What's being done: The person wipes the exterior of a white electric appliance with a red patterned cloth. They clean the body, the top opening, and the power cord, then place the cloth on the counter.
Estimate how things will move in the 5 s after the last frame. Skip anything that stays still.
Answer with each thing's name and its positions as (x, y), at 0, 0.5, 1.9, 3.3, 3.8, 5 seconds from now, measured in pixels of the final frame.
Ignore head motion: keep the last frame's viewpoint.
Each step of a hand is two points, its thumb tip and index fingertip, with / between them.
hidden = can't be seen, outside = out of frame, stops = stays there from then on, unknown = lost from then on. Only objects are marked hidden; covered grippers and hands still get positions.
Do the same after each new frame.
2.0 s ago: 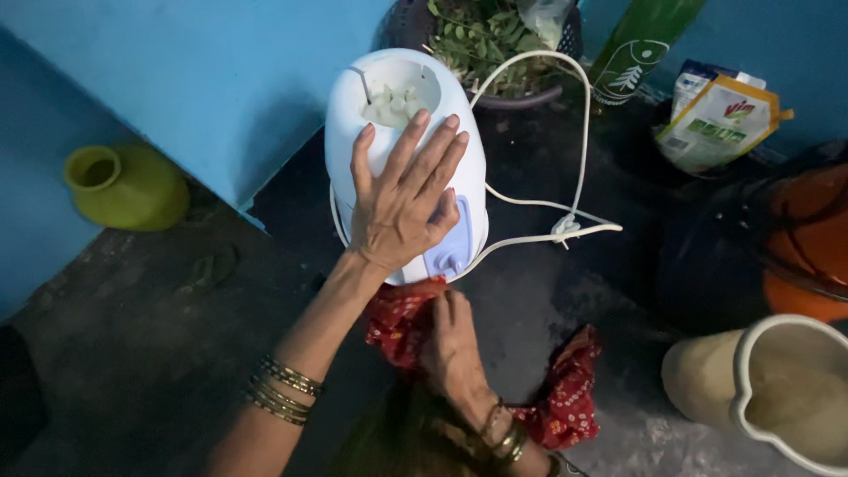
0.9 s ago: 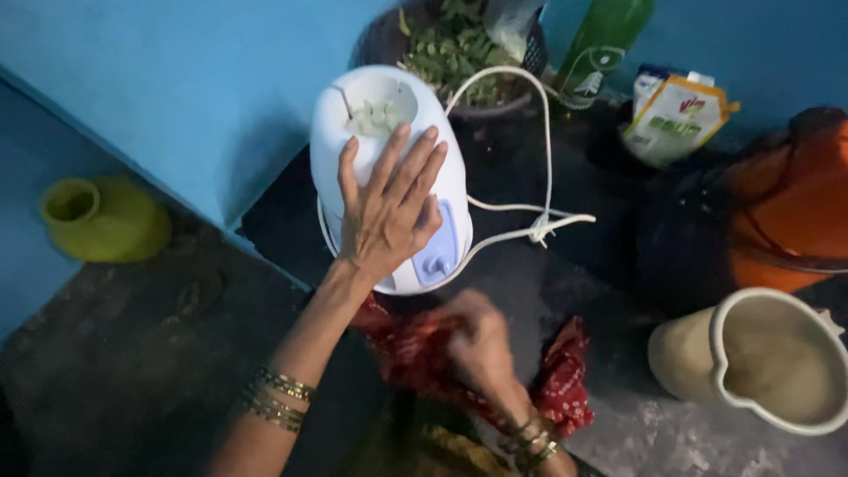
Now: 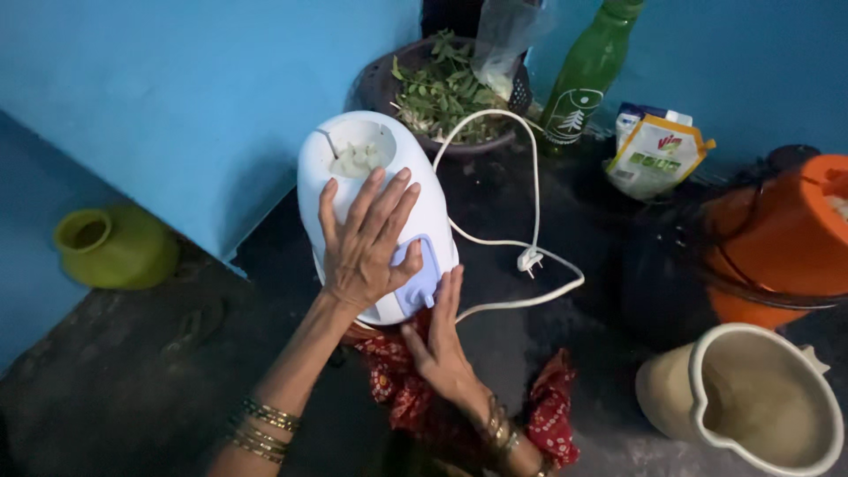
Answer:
white mixer grinder base: (376, 216) (384, 212) (384, 212) (389, 203) (389, 206) (396, 209)
red patterned cloth: (417, 384) (462, 395) (480, 390) (524, 403) (519, 416) (542, 435)
white power cord with plug: (534, 245) (549, 251) (562, 278) (609, 255) stops
left hand: (417, 232)/(417, 186) (518, 311)/(531, 263) (455, 320)/(475, 285) (464, 270)/(468, 244) (465, 272)/(471, 245) (461, 284)/(476, 253)
right hand: (407, 329)/(453, 271) (490, 386)/(490, 371) (451, 413)/(461, 347) (416, 377)/(401, 339) (469, 389)/(445, 356) (572, 339)/(572, 350)

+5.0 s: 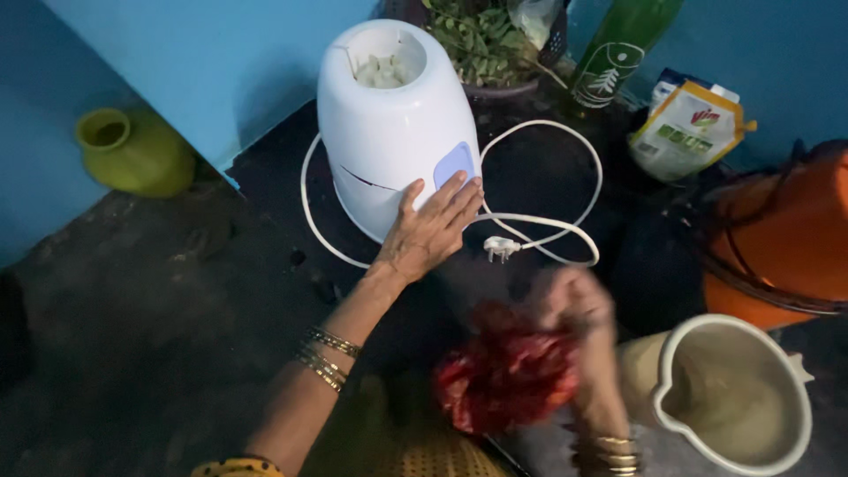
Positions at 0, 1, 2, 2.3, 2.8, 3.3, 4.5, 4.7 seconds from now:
red patterned cloth: (510, 374) (527, 267) (492, 261) (487, 253) (487, 246) (469, 195) (455, 152) (468, 171)
left hand: (456, 226)/(476, 195) (555, 197)/(546, 187) (458, 91)/(461, 47) (396, 68)/(363, 45) (356, 77)/(367, 57) (360, 57)/(324, 16) (351, 56)/(330, 19) (350, 63)/(326, 18)
right hand: (557, 286)/(555, 296) (561, 214)/(570, 176) (477, 145)/(459, 157) (477, 156)/(466, 163) (476, 221)/(487, 199) (469, 97)/(444, 91) (430, 139)/(448, 96) (434, 48)/(429, 29)

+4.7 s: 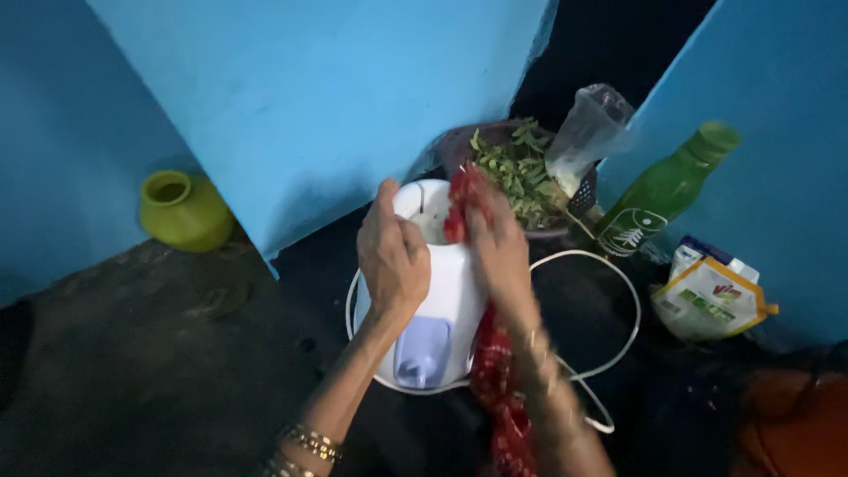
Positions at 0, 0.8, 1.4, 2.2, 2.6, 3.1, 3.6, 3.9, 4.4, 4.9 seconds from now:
white mixer grinder base: (431, 285) (429, 295) (421, 293) (414, 287) (417, 294) (431, 295) (437, 299) (432, 297) (426, 302) (425, 306)
red patterned cloth: (493, 325) (489, 336) (465, 345) (471, 326) (527, 300) (498, 277) (495, 278) (493, 285) (438, 265) (444, 292)
left hand: (402, 220)/(389, 182) (411, 223)/(387, 183) (420, 232)/(392, 180) (420, 230)/(391, 176) (420, 234)/(391, 175) (424, 180)/(432, 175) (422, 186)/(424, 165) (419, 189)/(420, 167) (402, 182)/(412, 172) (425, 206)/(420, 183)
right hand: (477, 214)/(475, 193) (441, 197)/(433, 161) (475, 229)/(446, 207) (485, 246)/(468, 214) (622, 155)/(596, 167) (475, 209)/(477, 172) (454, 208)/(448, 176) (490, 238)/(510, 205) (417, 189)/(443, 146) (355, 229)/(381, 174)

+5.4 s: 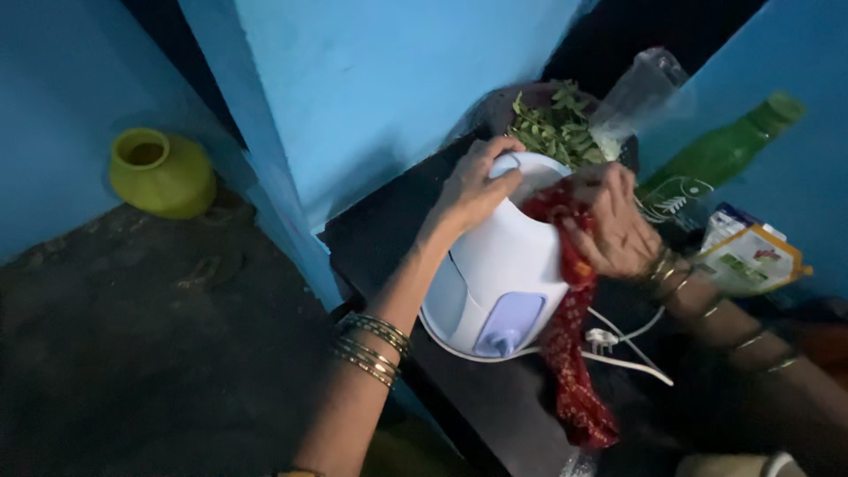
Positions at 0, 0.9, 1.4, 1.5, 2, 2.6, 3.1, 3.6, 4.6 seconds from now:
white mixer grinder base: (501, 258) (503, 263) (493, 259) (491, 255) (496, 251) (520, 240) stops
red patterned cloth: (572, 291) (565, 294) (554, 311) (551, 309) (549, 331) (555, 421) (627, 364) (597, 367) (619, 352)
white power cord with plug: (623, 338) (623, 338) (623, 338) (623, 338) (623, 338) (630, 337) (599, 328) (611, 310) (624, 283)
left hand: (519, 173)/(518, 147) (502, 155)/(509, 144) (506, 154)/(515, 145) (504, 153)/(514, 143) (502, 154)/(511, 146) (614, 360)/(633, 343) (627, 355)/(621, 349) (637, 309)/(623, 321) (723, 312)/(714, 251)
right hand: (566, 226)/(568, 190) (530, 196)/(510, 160) (524, 218)/(518, 195) (521, 214)/(514, 191) (570, 245)/(581, 237) (554, 423)/(552, 401) (656, 361)/(674, 332) (653, 341)/(643, 320) (679, 295)/(684, 270)

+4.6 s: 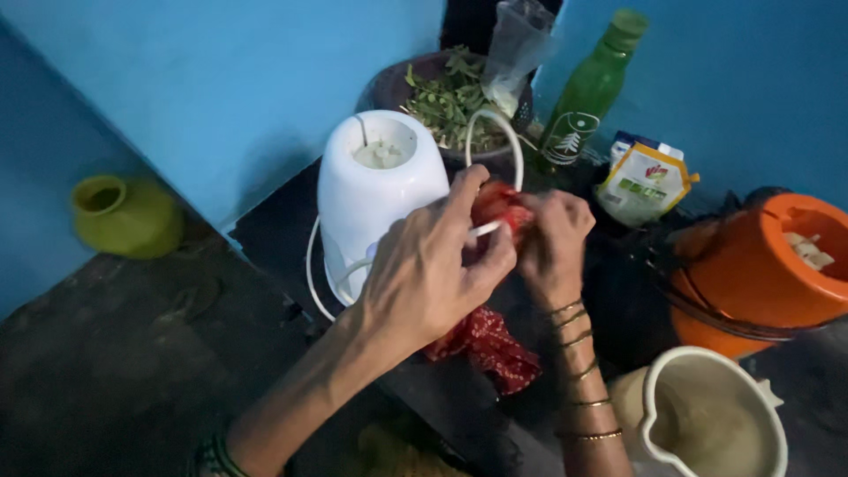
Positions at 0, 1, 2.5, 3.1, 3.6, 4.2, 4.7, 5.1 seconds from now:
red patterned cloth: (490, 298) (502, 289) (516, 315) (554, 181) (525, 275) (533, 274) (551, 195) (554, 263)
white power cord with plug: (488, 228) (501, 147) (449, 145) (473, 230) (489, 198) (497, 228) (460, 273) (528, 255)
left hand: (502, 234)/(483, 174) (475, 176)/(467, 138) (557, 157)/(535, 164) (585, 227)/(567, 230) (555, 206)/(540, 213) (547, 235)/(534, 250) (607, 249)/(597, 159) (560, 267)/(551, 226)
right hand: (539, 227)/(533, 201) (541, 218)/(549, 208) (561, 246)/(560, 223) (576, 185)/(587, 174) (585, 210)/(638, 162) (598, 189)/(610, 172) (568, 186)/(575, 170) (609, 179)/(596, 164)

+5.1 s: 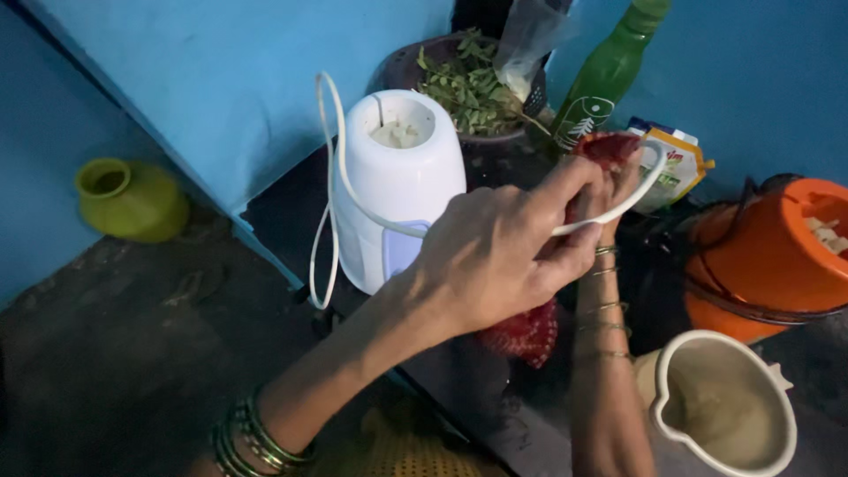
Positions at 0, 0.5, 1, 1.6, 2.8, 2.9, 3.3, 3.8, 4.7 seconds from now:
red patterned cloth: (563, 245) (514, 308) (561, 156) (593, 143) (550, 235) (559, 204) (631, 240) (528, 309) (531, 304)
white power cord with plug: (543, 232) (517, 319) (515, 233) (532, 220) (330, 285) (335, 279) (319, 269) (329, 268) (472, 289)
left hand: (583, 238)/(574, 196) (605, 221)/(569, 141) (561, 227)/(556, 176) (563, 222)/(564, 172) (520, 167)/(513, 154) (527, 173)/(519, 169) (523, 172)/(522, 170) (522, 143)/(517, 144) (534, 223)/(512, 157)
right hand: (622, 159)/(609, 145) (523, 157)/(544, 137) (566, 146)/(590, 127) (597, 130)/(601, 128) (599, 185)/(601, 169) (606, 170)/(595, 157) (699, 150)/(684, 128) (523, 276)/(549, 241) (561, 194)/(555, 174)

